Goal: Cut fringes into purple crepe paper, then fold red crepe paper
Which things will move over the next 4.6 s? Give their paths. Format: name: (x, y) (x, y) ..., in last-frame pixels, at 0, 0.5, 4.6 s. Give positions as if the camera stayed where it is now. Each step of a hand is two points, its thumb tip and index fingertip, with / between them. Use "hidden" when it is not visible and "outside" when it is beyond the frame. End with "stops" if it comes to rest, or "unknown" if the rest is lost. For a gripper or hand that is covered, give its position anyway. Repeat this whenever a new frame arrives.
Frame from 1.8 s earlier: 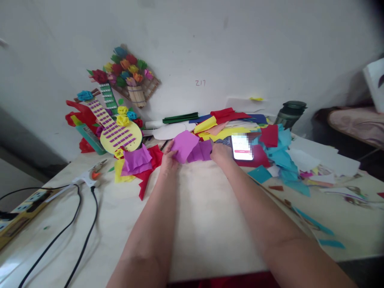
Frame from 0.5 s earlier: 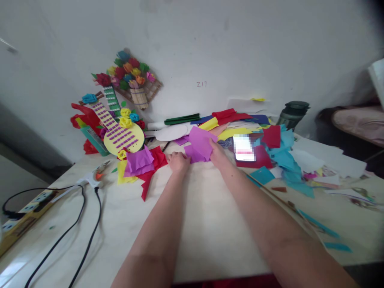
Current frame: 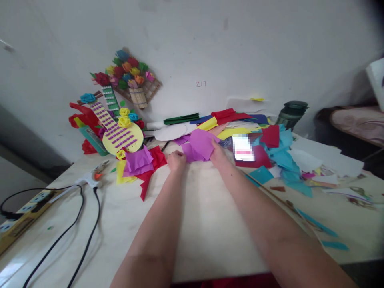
purple crepe paper strip: (199, 146) (195, 150) (193, 153)
left hand: (183, 156)/(184, 156) (174, 153)/(170, 150) unknown
right hand: (212, 138)/(209, 137) (211, 140)/(210, 139) (176, 159)/(175, 152)

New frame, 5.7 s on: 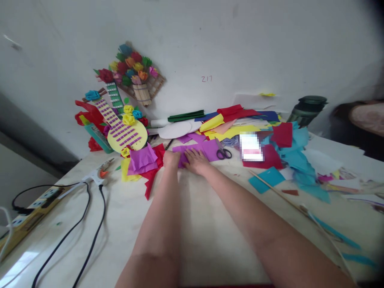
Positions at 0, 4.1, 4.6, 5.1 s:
purple crepe paper strip: (198, 150) (206, 144) (205, 144) (203, 149)
right hand: (183, 162)/(185, 152) (196, 155)/(195, 147) (197, 154)/(195, 146) (220, 150)/(219, 146)

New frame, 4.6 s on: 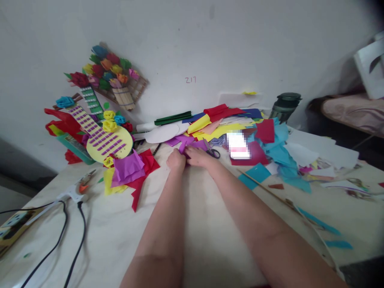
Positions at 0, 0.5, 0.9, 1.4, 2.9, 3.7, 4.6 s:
purple crepe paper strip: (193, 146) (192, 151) (191, 149) (189, 149) (182, 134) (179, 138) (180, 146)
black-handled scissors: (212, 153) (208, 156) (204, 148) (198, 138) (200, 131) (190, 139) (195, 145)
left hand: (182, 155)/(180, 153) (181, 150)/(178, 148) (179, 149)/(178, 148) (177, 146)/(175, 145) (180, 128)/(177, 127) (174, 127)/(171, 127) (169, 135)/(167, 133)
right hand: (186, 157)/(183, 149) (208, 151)/(208, 147) (207, 150)/(206, 146) (195, 140)/(197, 139) (196, 131)/(199, 132) (188, 145)/(194, 141) (196, 150)/(198, 146)

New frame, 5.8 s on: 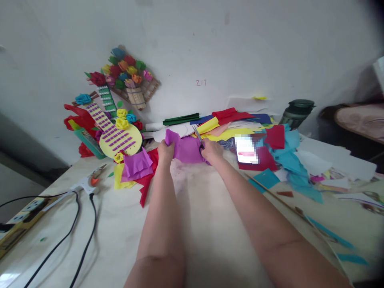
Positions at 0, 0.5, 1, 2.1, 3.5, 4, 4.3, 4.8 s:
purple crepe paper strip: (187, 149) (196, 144) (198, 147) (185, 148) hidden hidden (181, 148) (179, 148)
black-handled scissors: (199, 139) (215, 127) (220, 131) (197, 142) (191, 159) (188, 160) stops
left hand: (173, 143)/(171, 142) (179, 146)/(178, 145) (181, 148)/(181, 148) (176, 146)/(174, 145) unknown
right hand: (202, 148)/(203, 144) (218, 135)/(218, 130) (221, 140)/(224, 134) (194, 140)/(197, 144) (188, 155)/(188, 165) (185, 156)/(186, 164) stops

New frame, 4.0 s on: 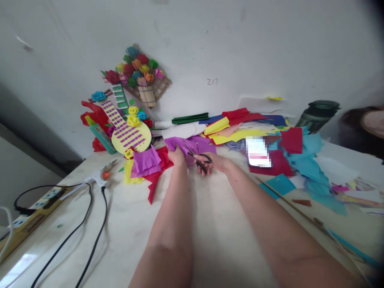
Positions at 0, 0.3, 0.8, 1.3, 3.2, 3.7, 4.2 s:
purple crepe paper strip: hidden (189, 147) (188, 146) hidden (179, 154) (179, 158) (178, 159)
black-handled scissors: (197, 159) (197, 158) (196, 157) (196, 157) (190, 173) (194, 179) (193, 181)
right hand: (194, 155)/(194, 163) (192, 156)/(194, 162) (191, 155)/(194, 161) (190, 156)/(195, 162) (185, 170)/(187, 177) (189, 178)/(190, 184) (185, 183)/(192, 187)

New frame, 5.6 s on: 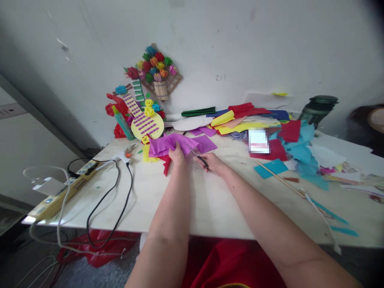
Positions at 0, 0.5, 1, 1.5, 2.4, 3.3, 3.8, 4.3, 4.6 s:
right hand: (192, 159)/(196, 163) (193, 155)/(197, 161) stops

